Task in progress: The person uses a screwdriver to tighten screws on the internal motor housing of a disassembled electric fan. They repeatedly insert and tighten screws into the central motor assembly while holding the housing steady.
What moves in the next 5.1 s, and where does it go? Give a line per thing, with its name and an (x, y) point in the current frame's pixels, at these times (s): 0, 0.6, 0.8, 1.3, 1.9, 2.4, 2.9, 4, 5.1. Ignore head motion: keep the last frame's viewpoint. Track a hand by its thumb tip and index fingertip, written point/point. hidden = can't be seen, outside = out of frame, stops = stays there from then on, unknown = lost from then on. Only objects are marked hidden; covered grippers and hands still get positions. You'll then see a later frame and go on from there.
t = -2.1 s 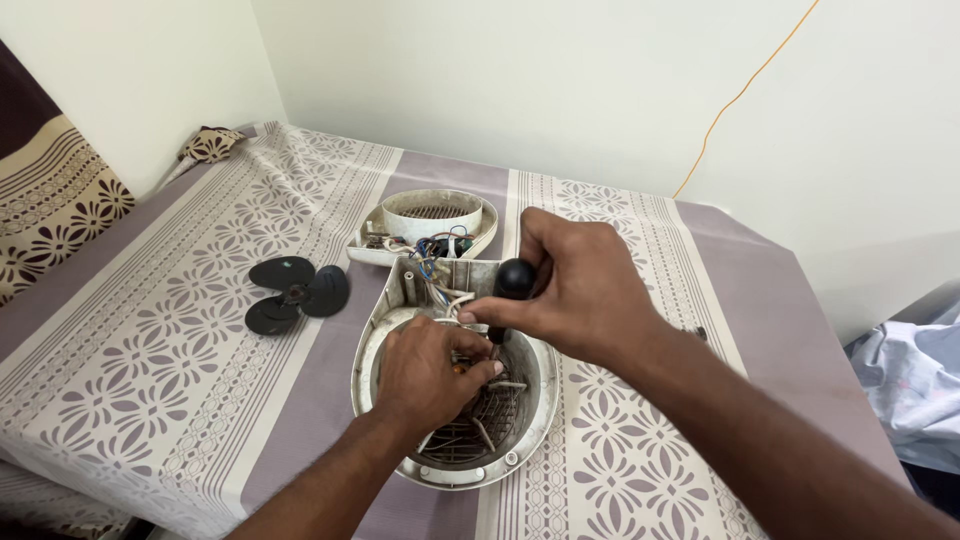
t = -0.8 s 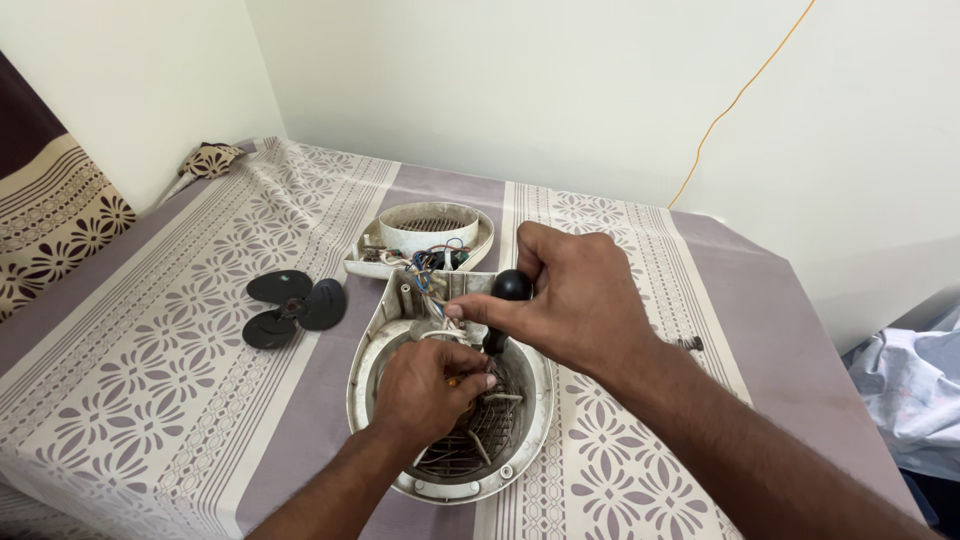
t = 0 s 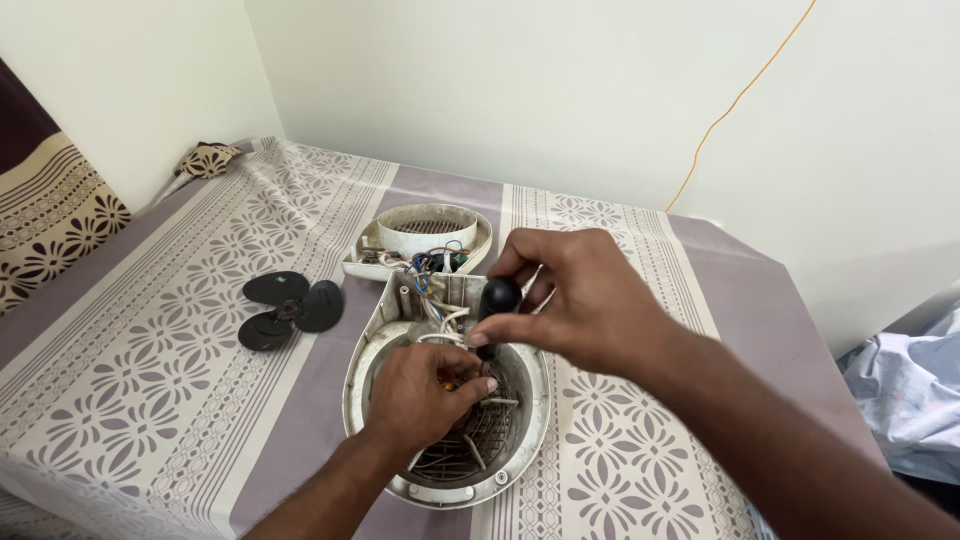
black-handled screwdriver: (494, 321) (495, 319) (491, 318) (489, 325) (495, 323) (498, 318) (498, 330) (522, 318) (510, 322)
left hand: (489, 389)/(479, 371) (487, 383)/(478, 368) (487, 383)/(476, 368) (488, 388)/(474, 378) (489, 386)/(482, 375) (494, 384)/(483, 369) (491, 383)/(472, 371) (509, 372)/(495, 359) (508, 373)/(494, 358)
right hand: (492, 340)/(500, 291) (490, 331)/(493, 249) (509, 325)/(468, 256) (463, 312)/(517, 304) (504, 327)/(474, 236) (491, 335)/(493, 284) (464, 347)/(516, 302) (489, 314)/(556, 302) (504, 332)/(494, 284)

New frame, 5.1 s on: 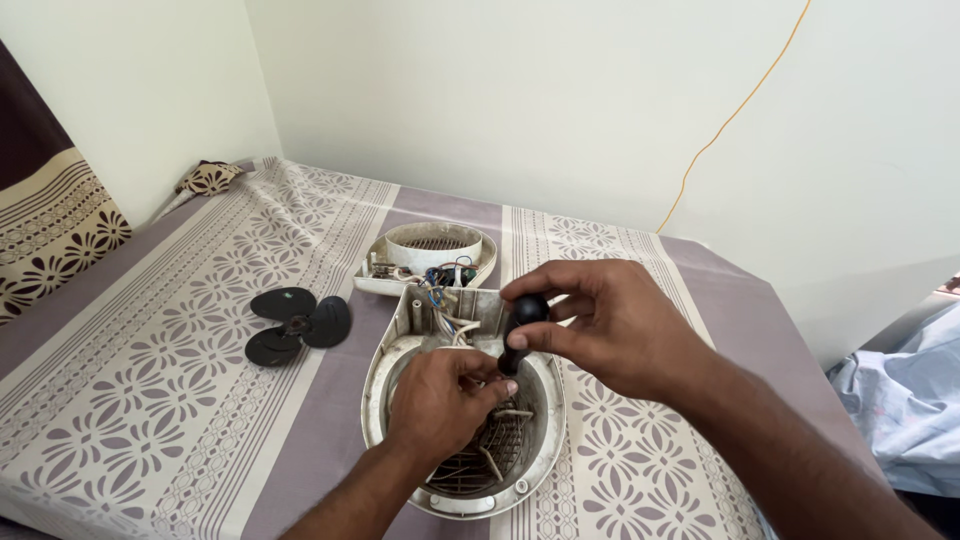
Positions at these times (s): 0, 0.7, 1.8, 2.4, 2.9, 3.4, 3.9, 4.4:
right hand: (516, 346)/(504, 299) (508, 335)/(533, 279) (494, 311)/(544, 307) (532, 334)/(499, 290) (515, 333)/(545, 300) (509, 335)/(522, 276) (531, 334)/(510, 287) (505, 330)/(538, 292)

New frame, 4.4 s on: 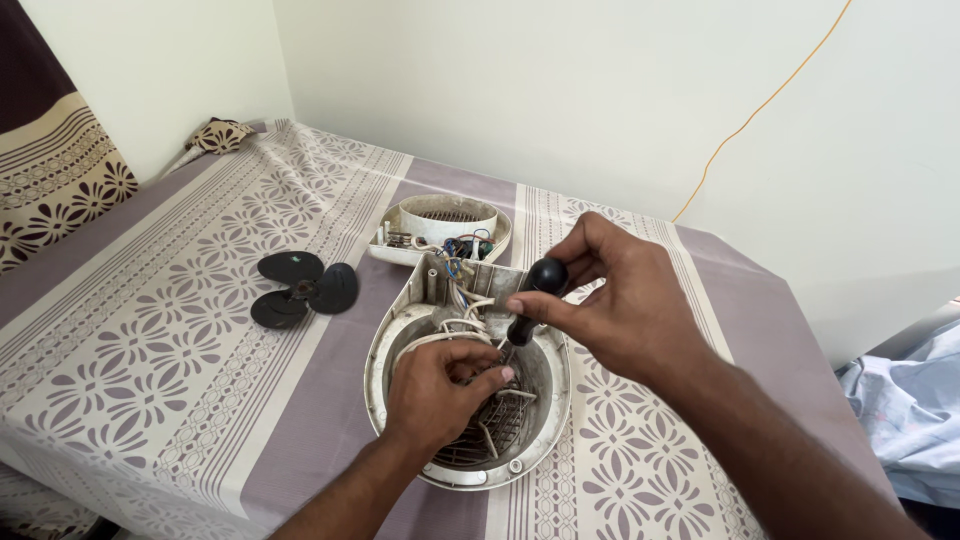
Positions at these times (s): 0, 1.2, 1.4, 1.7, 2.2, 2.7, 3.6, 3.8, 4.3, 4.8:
left hand: (506, 378)/(492, 362) (532, 362)/(511, 338) (532, 363)/(515, 346) (524, 360)/(511, 342) (528, 368)/(507, 336) (536, 356)/(510, 324) (512, 340)/(495, 313) (498, 330)/(489, 312) (519, 345)/(512, 314) (518, 341)/(513, 313)
right hand: (515, 306)/(552, 269) (518, 304)/(559, 282) (511, 302)/(565, 286) (524, 324)/(536, 245) (535, 316)/(526, 275) (513, 298)/(562, 278) (525, 298)/(533, 263) (516, 300)/(546, 268) (512, 292)/(562, 273) (538, 293)/(521, 250)

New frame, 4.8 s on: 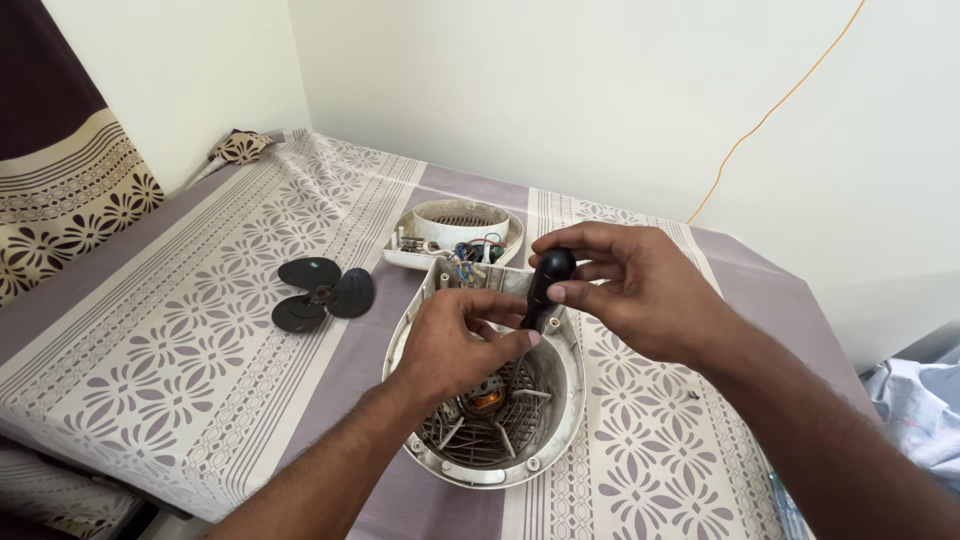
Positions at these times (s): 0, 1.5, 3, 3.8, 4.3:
left hand: (532, 343)/(527, 316) (542, 357)/(521, 324) stops
right hand: (551, 296)/(534, 254) (533, 321)/(540, 276) (533, 311)/(544, 275) (525, 306)/(543, 259) (532, 316)/(538, 270)

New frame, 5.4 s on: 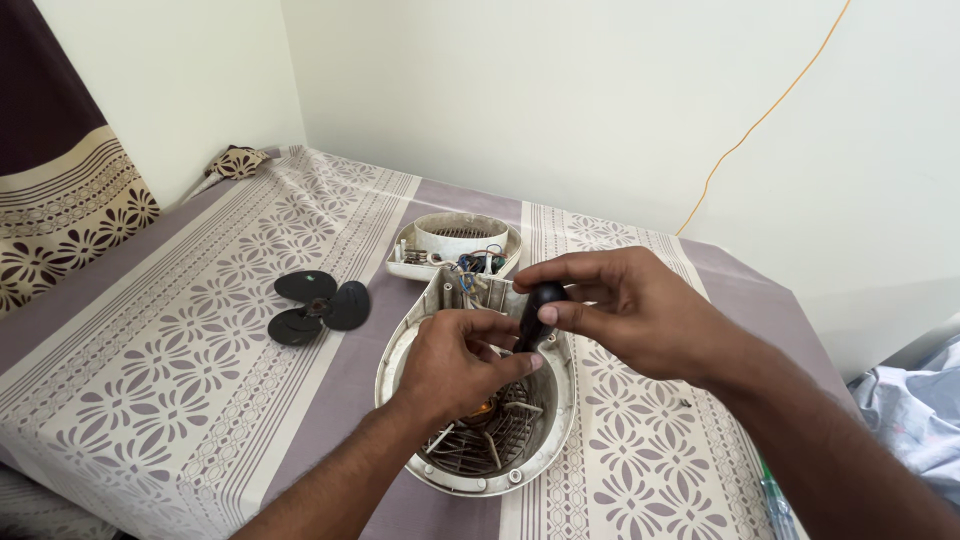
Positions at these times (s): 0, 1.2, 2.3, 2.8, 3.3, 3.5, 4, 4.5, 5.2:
left hand: (536, 366)/(517, 335) (537, 369)/(521, 332) (401, 393)/(394, 339) (400, 396)/(393, 341) (401, 397)/(391, 342) (400, 397)/(393, 340) (402, 403)/(393, 346) stops
right hand: (543, 318)/(517, 286) (521, 324)/(539, 285) (541, 326)/(534, 279) (518, 318)/(551, 295) (542, 352)/(514, 320) (526, 333)/(525, 303) (521, 319)/(550, 305) (539, 318)/(514, 283) (534, 326)/(556, 303)

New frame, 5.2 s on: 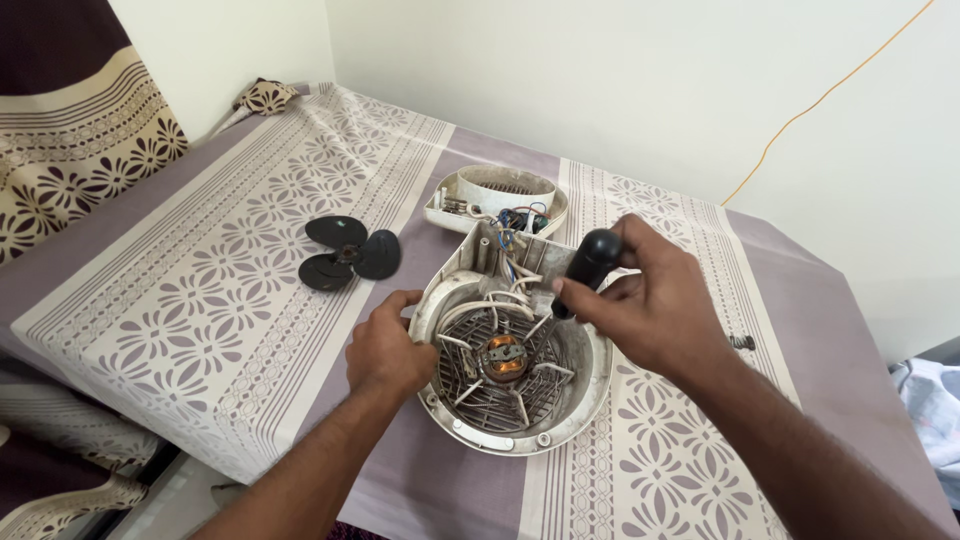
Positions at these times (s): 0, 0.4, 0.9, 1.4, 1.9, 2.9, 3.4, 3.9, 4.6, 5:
right hand: (568, 287)/(593, 265) (584, 296)/(545, 240) (581, 284)/(586, 254) (561, 274)/(574, 250) (584, 279)/(565, 250) (577, 285)/(560, 242) (578, 285)/(556, 253) (578, 284)/(588, 253) (573, 283)/(578, 249) (588, 280)/(558, 239)

